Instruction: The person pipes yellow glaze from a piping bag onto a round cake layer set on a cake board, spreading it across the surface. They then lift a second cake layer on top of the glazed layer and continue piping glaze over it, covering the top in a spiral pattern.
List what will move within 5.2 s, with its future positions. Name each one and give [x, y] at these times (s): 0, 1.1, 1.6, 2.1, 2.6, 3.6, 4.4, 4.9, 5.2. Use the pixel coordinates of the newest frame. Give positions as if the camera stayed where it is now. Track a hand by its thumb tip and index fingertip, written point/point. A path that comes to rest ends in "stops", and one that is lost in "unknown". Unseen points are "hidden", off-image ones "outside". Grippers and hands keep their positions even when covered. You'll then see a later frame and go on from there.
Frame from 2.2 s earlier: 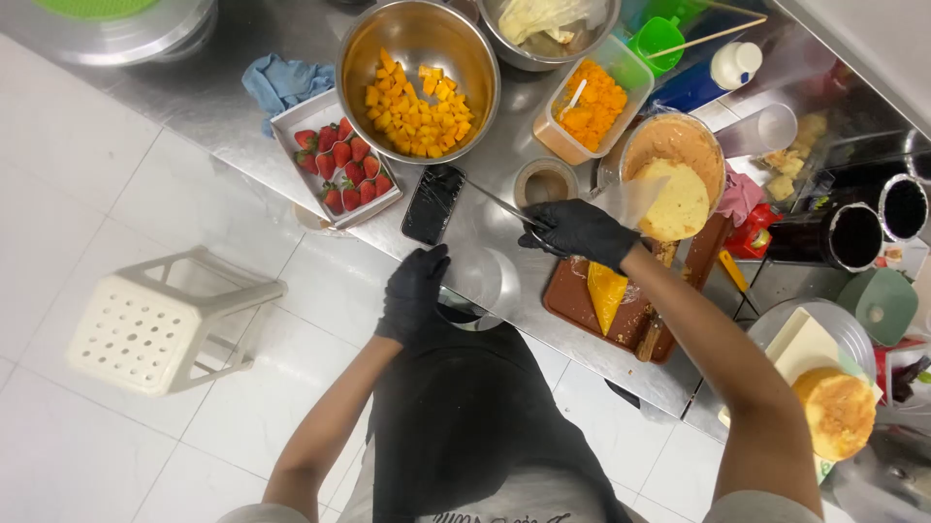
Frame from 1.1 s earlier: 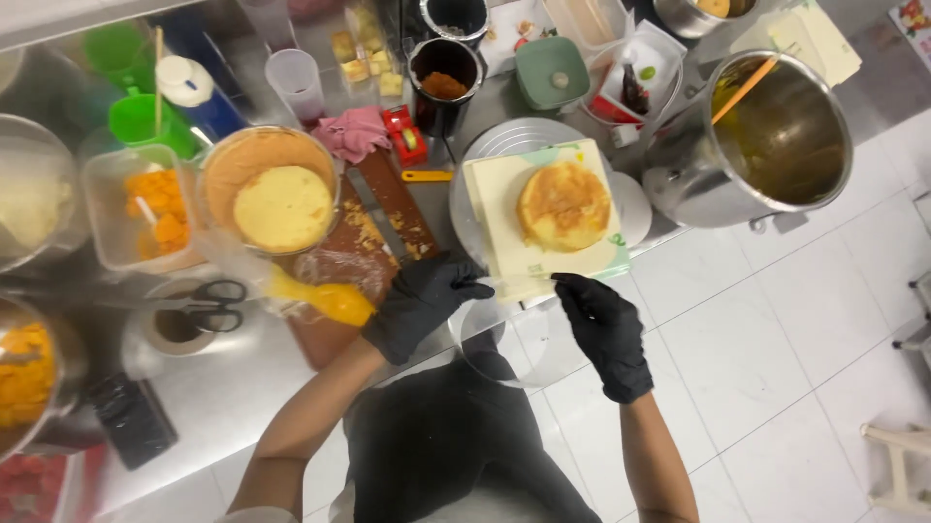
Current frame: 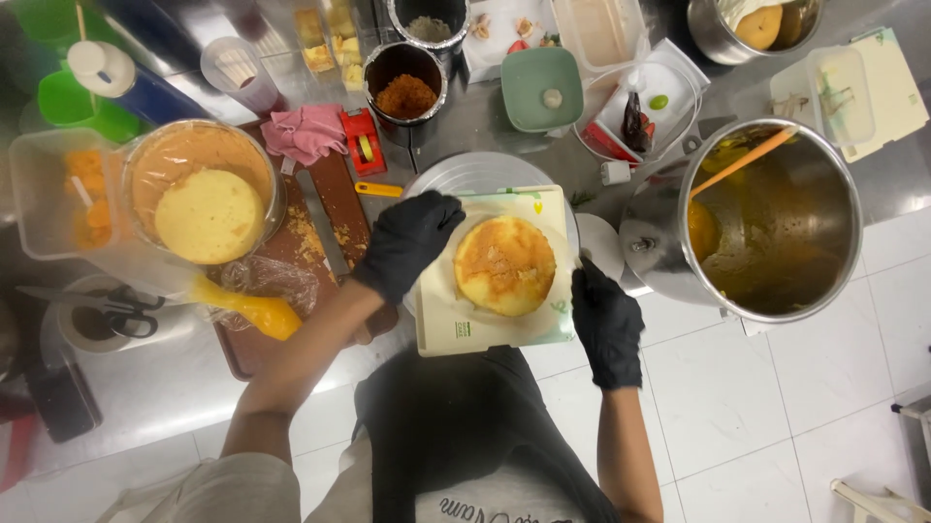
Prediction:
clear plastic cake collar strip: [516, 240] [518, 246] [528, 252] [529, 255] [533, 260] [555, 299] [500, 258] stops
red tape dispenser: [362, 142] [362, 142] [362, 142] [362, 142] [362, 142] [400, 151] [416, 161] [337, 236] [323, 329]
left hand: [459, 218]/[453, 211] [479, 187]/[470, 188] [514, 234]/[518, 210] [531, 232]/[536, 205] [529, 218]/[529, 216] [563, 252]/[566, 232] [416, 167]/[401, 142] [344, 242]/[318, 209] [333, 335]/[307, 316]
right hand: [578, 275]/[581, 259] [564, 267]/[561, 246] [550, 244]/[569, 230] [556, 238]/[557, 223] [559, 223]/[574, 193] [407, 139]/[381, 130] [432, 155]/[418, 139] [376, 238]/[338, 223] [349, 321]/[326, 311]

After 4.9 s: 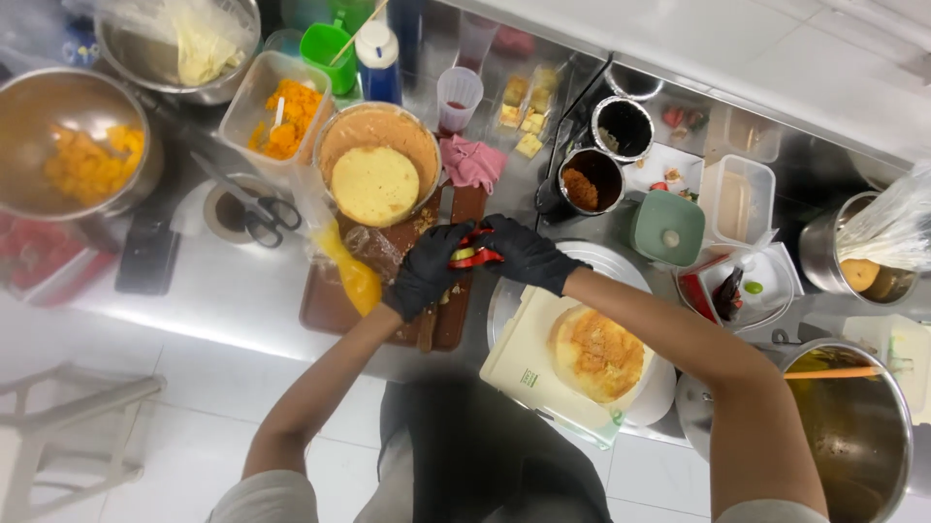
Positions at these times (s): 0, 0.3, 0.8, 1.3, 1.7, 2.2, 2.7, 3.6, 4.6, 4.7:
red tape dispenser: [471, 253] [414, 319] [392, 357] [335, 347] [257, 322] [224, 317] [228, 293] [223, 284] stops
left hand: [467, 260]/[469, 224] [410, 329]/[407, 301] [381, 370]/[379, 347] [324, 368]/[323, 338] [232, 341]/[242, 294] [204, 334]/[210, 290] [226, 313]/[217, 271] [628, 307]/[631, 276] [627, 329]/[622, 321] [628, 333]/[622, 322]
right hand: [491, 271]/[471, 243] [426, 325]/[413, 306] [412, 365]/[391, 347] [357, 349]/[355, 336] [302, 324]/[297, 312] [288, 337]/[280, 328] [276, 348]/[269, 344] [673, 417]/[662, 408] [691, 394]/[673, 384] [686, 395]/[670, 387]

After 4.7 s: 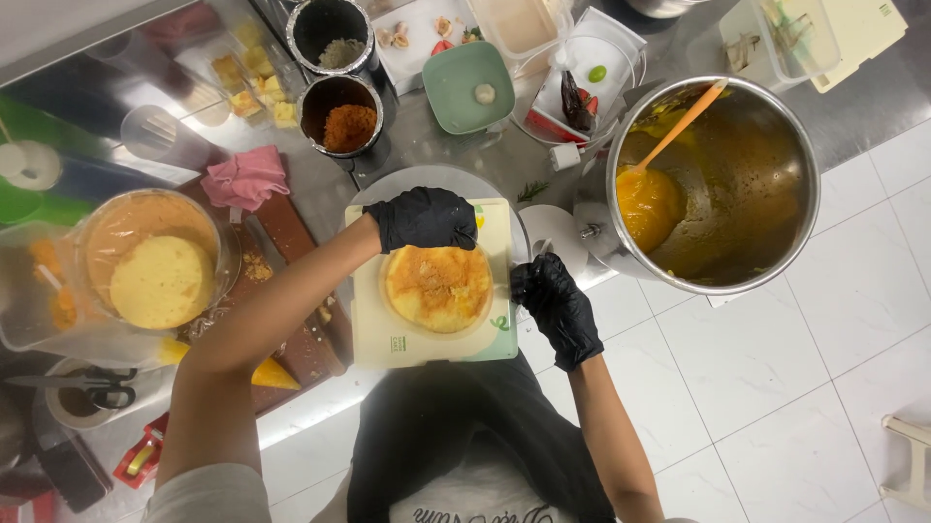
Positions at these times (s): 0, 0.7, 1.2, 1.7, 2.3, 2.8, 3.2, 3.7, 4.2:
clear plastic cake collar strip: [468, 291] [472, 292] [468, 292] [462, 291] [447, 291] stops
red tape dispenser: [143, 455] [143, 455] [143, 455] [143, 455] [143, 455] [143, 455] [143, 455] [176, 435] [165, 476]
square cream and green cake board: [432, 288] [432, 288] [432, 288] [432, 288] [437, 286] [413, 294] stops
round metal cake turntable: [433, 253] [433, 253] [433, 253] [433, 253] [428, 258] [410, 266] [418, 264] stops
left hand: [467, 249]/[460, 240] [466, 247]/[463, 243] [462, 246]/[459, 244] [460, 254]/[463, 232] [412, 285]/[382, 242] [366, 314]/[320, 281] [265, 422]/[232, 411] [196, 441]/[166, 424] [167, 485]/[153, 457]
right hand: [553, 266]/[535, 268] [497, 255]/[494, 268] [493, 267]/[505, 289] [510, 246]/[495, 236] [494, 271]/[502, 231] [491, 276]/[499, 234] [397, 404]/[377, 393] [197, 436]/[160, 425] [177, 475]/[183, 442]

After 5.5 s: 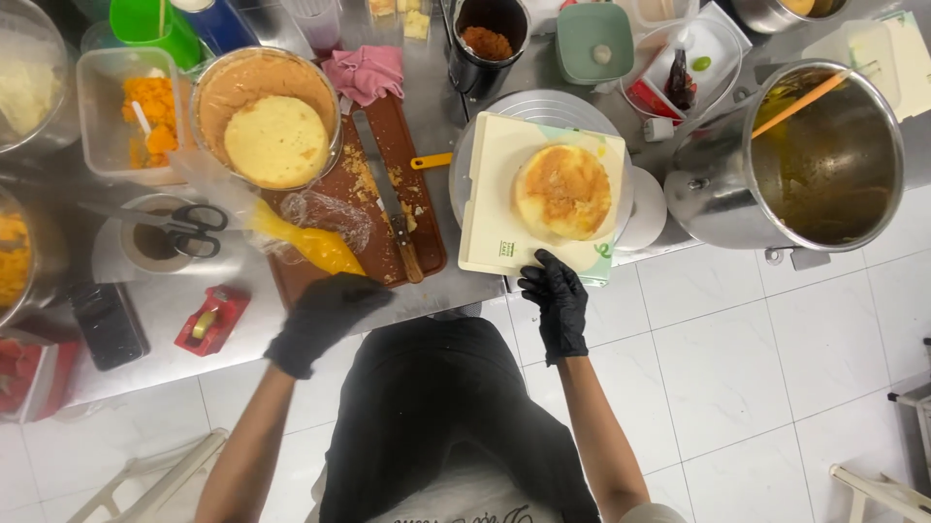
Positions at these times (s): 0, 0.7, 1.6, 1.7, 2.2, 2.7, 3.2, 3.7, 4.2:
red tape dispenser: [211, 320] [211, 320] [211, 320] [211, 320] [307, 317] [365, 321] [385, 340] [240, 328] [239, 340]
round metal cake turntable: [540, 177] [546, 173] [558, 184] stops
left hand: [390, 300]/[383, 294] [553, 245]/[506, 253] [407, 274]/[385, 252] [328, 289]/[267, 262] [309, 326]/[289, 299] [357, 340]/[354, 291] [379, 357]/[375, 307] [264, 338]/[225, 327] [483, 304]/[487, 272]
right hand: [552, 264]/[539, 254] [556, 269]/[531, 258] [521, 308]/[508, 288] [507, 313]/[496, 288] [355, 341]/[335, 303] [414, 328]/[408, 308] [438, 339]/[431, 338] [515, 330]/[504, 322] [557, 289]/[545, 279]

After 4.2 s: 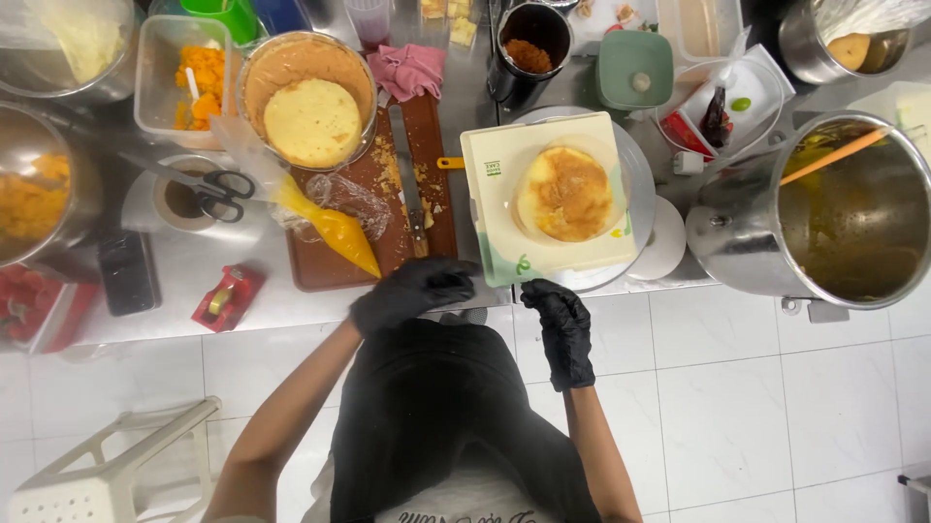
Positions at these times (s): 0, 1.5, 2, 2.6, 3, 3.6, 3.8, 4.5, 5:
red tape dispenser: [227, 298] [227, 298] [256, 291] [342, 309] [343, 320] [345, 302] [258, 296] [217, 286] [217, 286]
square cream and green cake board: [547, 199] [559, 186] [558, 195] [558, 195] [558, 195] [558, 195] [558, 195] [560, 184] [574, 192]
left hand: [466, 300]/[477, 270] [520, 263]/[498, 248] [277, 310]/[232, 298] [334, 323]/[325, 286] [341, 340]/[328, 290] [358, 332]/[332, 299] [277, 312]/[253, 299] [470, 199]/[465, 172] [486, 156]/[494, 123]
right hand: [545, 299]/[535, 288] [558, 300]/[531, 287] [473, 313]/[455, 301] [375, 311]/[362, 292] [424, 307]/[413, 293] [416, 367]/[404, 365] [485, 326]/[469, 322] [576, 302]/[572, 285] [575, 301]/[563, 284]

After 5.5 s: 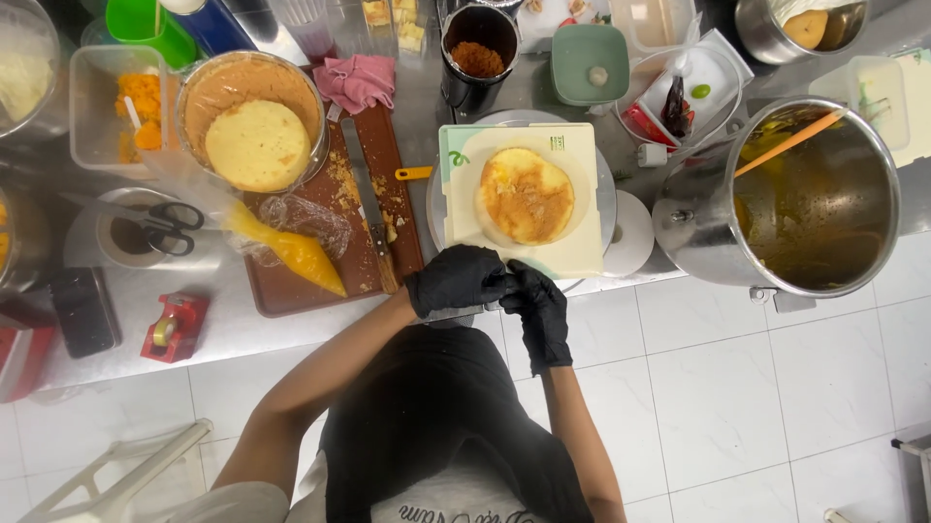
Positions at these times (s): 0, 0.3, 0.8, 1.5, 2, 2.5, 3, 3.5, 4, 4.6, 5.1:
square cream and green cake board: [519, 200] [516, 201] [517, 202] [519, 201] [516, 207] [514, 204] [514, 207] [481, 231] [481, 231] [481, 231] [514, 226]
round cake layer with browned top: [527, 196] [522, 196] [524, 197] [526, 194] [524, 195] [524, 183] [527, 191] [482, 219] [482, 219] [482, 219] [526, 211]
round metal cake turntable: [521, 202] [518, 203] [519, 205] [521, 216] [519, 218] [512, 212] [510, 219] [467, 241] [467, 241] [467, 241] [508, 236]
piping bag of yellow glaze: [291, 248] [291, 248] [291, 248] [291, 248] [291, 248] [291, 248] [291, 248] [275, 257] [272, 270] [518, 313] [712, 245]
left hand: [508, 288]/[494, 284] [513, 269]/[483, 268] [524, 256]/[489, 260] [492, 248]/[470, 235] [463, 223]/[455, 210] [452, 200]/[445, 184] [462, 170]/[463, 164] [301, 243]/[298, 249] [294, 284]/[274, 246] [378, 293]/[375, 214] [460, 277]/[420, 239]
right hand: [527, 278]/[513, 266] [525, 271]/[507, 269] [532, 293]/[517, 273] [504, 290]/[499, 264] [524, 288]/[526, 254] [588, 246]/[592, 220] [572, 244]/[584, 208] [490, 303]/[484, 274] [374, 308]/[361, 280] [544, 291]/[519, 315] [791, 226]/[758, 218]

